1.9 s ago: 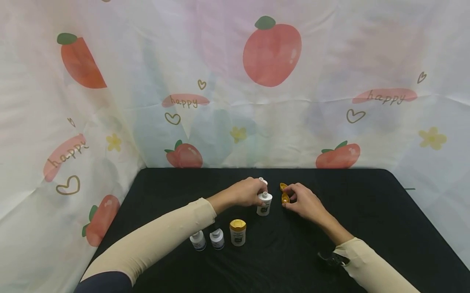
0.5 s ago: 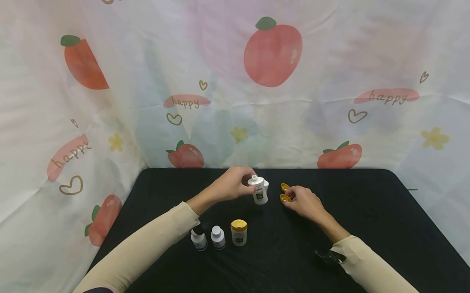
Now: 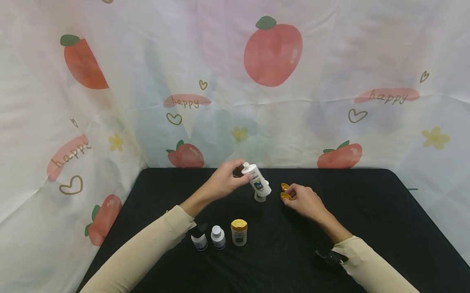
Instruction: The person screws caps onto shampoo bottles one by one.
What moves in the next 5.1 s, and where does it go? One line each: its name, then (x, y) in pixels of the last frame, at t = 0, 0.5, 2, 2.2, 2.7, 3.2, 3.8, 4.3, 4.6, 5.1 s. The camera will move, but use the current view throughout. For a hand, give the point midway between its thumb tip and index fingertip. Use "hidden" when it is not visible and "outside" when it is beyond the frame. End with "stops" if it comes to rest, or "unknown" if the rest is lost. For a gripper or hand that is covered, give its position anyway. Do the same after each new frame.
white shampoo bottle: (257, 180) (250, 178) (240, 178) (241, 178) (240, 179) (238, 180) (239, 182) (243, 183) (246, 185) (247, 185)
gold bottle cap: (285, 196) (282, 189) (278, 182) (277, 181) (273, 178) (269, 174) (265, 171) (265, 167) (265, 164) (262, 162)
left hand: (260, 175) (257, 171) (253, 176) (254, 179) (252, 183) (248, 183) (249, 185) (254, 186) (255, 187) (258, 188)
right hand: (293, 196) (288, 190) (283, 183) (282, 182) (278, 179) (276, 177) (272, 172) (272, 167) (272, 164) (268, 164)

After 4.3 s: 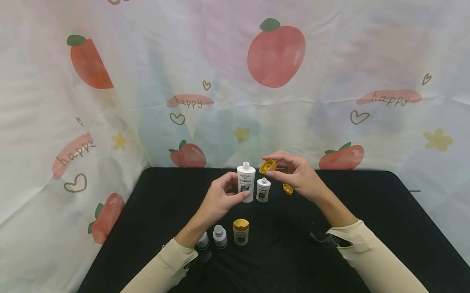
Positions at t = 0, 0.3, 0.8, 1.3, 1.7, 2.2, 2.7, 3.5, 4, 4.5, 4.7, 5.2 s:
gold bottle cap: (268, 167) (267, 164) (264, 162) (257, 162) (256, 166) stops
right hand: (274, 167) (274, 164) (271, 164) (266, 164) (263, 168) (263, 170) (263, 169) (265, 165) (264, 165) (264, 168) stops

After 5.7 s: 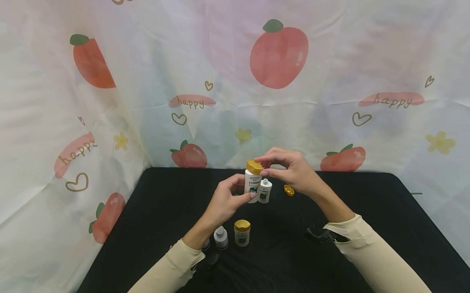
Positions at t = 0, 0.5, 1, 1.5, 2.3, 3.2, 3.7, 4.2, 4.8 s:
white shampoo bottle: (253, 186) (254, 186) (255, 187) (255, 187) (257, 187) (261, 191) (260, 188) stops
gold bottle cap: (254, 166) (256, 167) (257, 169) (257, 169) (260, 169) (263, 172) (261, 170) stops

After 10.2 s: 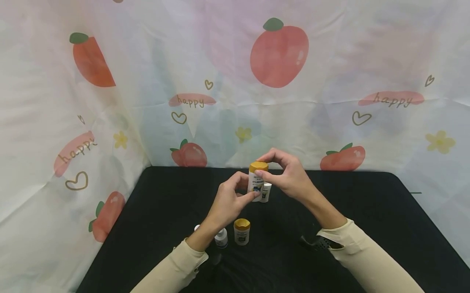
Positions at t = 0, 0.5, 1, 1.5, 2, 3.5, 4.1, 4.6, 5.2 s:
white shampoo bottle: (256, 186) (254, 187) (256, 189) (255, 191) (258, 193) (262, 212) (262, 221) (263, 225) (263, 229)
gold bottle cap: (258, 166) (256, 169) (258, 170) (257, 173) (258, 176) (263, 195) (264, 206) (264, 210) (263, 213)
left hand: (264, 187) (264, 188) (265, 190) (264, 192) (264, 188) (271, 201) (273, 211) (271, 216) (271, 220)
right hand: (265, 168) (266, 171) (269, 173) (267, 175) (268, 178) (271, 196) (272, 205) (272, 209) (272, 213)

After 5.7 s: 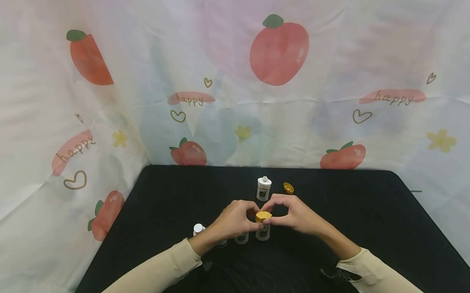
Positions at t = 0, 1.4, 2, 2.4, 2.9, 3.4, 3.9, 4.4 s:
left hand: (271, 221) (271, 223) (269, 210) (266, 201) (257, 184) (262, 180) (268, 181) (272, 184)
right hand: (272, 215) (272, 217) (284, 203) (293, 193) (301, 186) (298, 184) (296, 185) (294, 187)

